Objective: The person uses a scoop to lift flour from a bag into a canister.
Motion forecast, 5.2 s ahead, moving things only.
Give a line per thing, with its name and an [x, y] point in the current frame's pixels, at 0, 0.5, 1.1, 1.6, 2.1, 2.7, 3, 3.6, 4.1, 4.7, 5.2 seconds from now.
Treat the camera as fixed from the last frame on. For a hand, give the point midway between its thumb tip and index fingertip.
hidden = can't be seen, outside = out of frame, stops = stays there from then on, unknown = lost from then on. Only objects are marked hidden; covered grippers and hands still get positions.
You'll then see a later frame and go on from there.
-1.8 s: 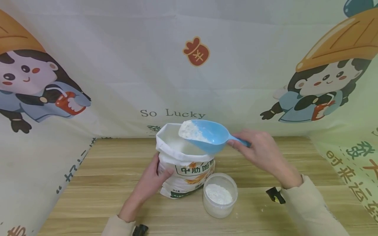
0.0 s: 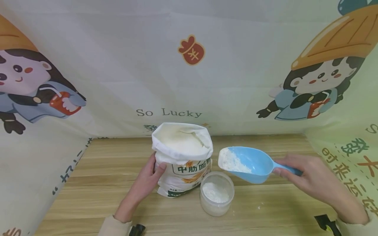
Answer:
blue plastic scoop: [253, 165] [253, 175] [248, 180] [244, 178] [241, 179] [238, 179] [236, 178] [232, 178] [231, 176] [236, 180] [248, 171]
right hand: [262, 165] [261, 174] [255, 176] [251, 173] [249, 173] [246, 172] [244, 171] [241, 171] [244, 169] [248, 176] [261, 171]

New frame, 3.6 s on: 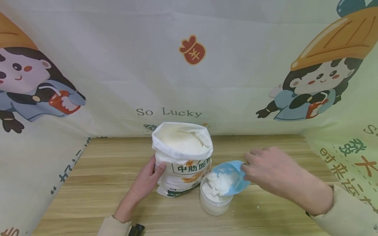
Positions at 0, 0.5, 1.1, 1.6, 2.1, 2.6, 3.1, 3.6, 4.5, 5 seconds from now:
blue plastic scoop: [232, 178] [231, 176] [235, 179] [248, 170] [239, 150] [222, 141] [206, 139] [199, 141] [194, 145] [189, 145]
right hand: [241, 171] [243, 169] [248, 175] [260, 170] [252, 153] [239, 144] [223, 140] [214, 141] [201, 146] [199, 142]

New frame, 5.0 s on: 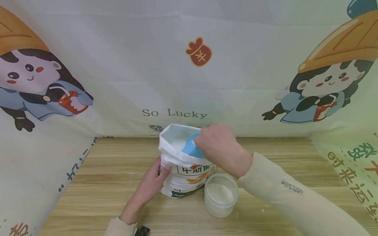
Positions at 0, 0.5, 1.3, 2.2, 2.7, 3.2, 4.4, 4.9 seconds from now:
blue plastic scoop: [194, 146] [191, 144] [191, 143] [191, 141] [195, 140] [202, 137] [220, 137] [231, 141]
right hand: [204, 144] [197, 145] [200, 146] [202, 146] [207, 145] [213, 141] [232, 144] [241, 147]

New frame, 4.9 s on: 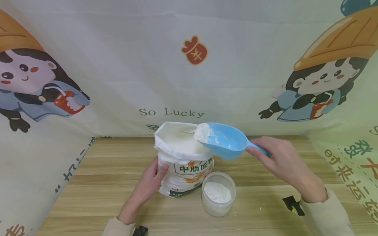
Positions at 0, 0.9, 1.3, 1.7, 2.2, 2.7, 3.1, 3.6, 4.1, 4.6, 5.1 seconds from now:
blue plastic scoop: [227, 140] [245, 158] [248, 170] [247, 178] [244, 178] [240, 179] [235, 179] [234, 177] [241, 176] [250, 170] [238, 145]
right hand: [238, 146] [254, 162] [257, 172] [255, 177] [253, 176] [250, 175] [245, 174] [247, 175] [250, 173] [262, 170] [250, 149]

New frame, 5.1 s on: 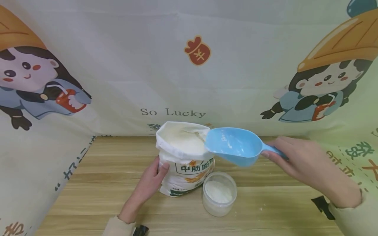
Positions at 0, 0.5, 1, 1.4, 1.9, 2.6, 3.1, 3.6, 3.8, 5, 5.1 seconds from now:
blue plastic scoop: [239, 146] [218, 133] [206, 134] [203, 138] [203, 146] [197, 146] [191, 145] [188, 145] [188, 145] [191, 141] [191, 140]
right hand: [252, 150] [233, 138] [224, 138] [217, 140] [212, 145] [200, 144] [198, 148] [198, 149] [198, 150] [203, 145] [203, 144]

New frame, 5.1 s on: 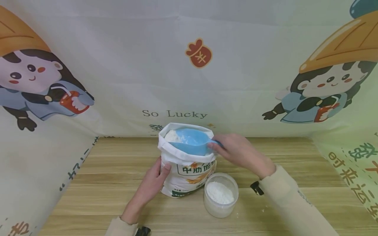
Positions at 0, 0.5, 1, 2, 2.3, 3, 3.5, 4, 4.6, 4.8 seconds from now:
blue plastic scoop: [193, 141] [197, 140] [199, 140] [218, 136] [225, 138] [243, 153] [255, 169] [255, 181] [252, 185] [251, 185]
right hand: [205, 145] [208, 147] [211, 145] [228, 144] [235, 147] [252, 160] [263, 171] [265, 181] [262, 182] [260, 181]

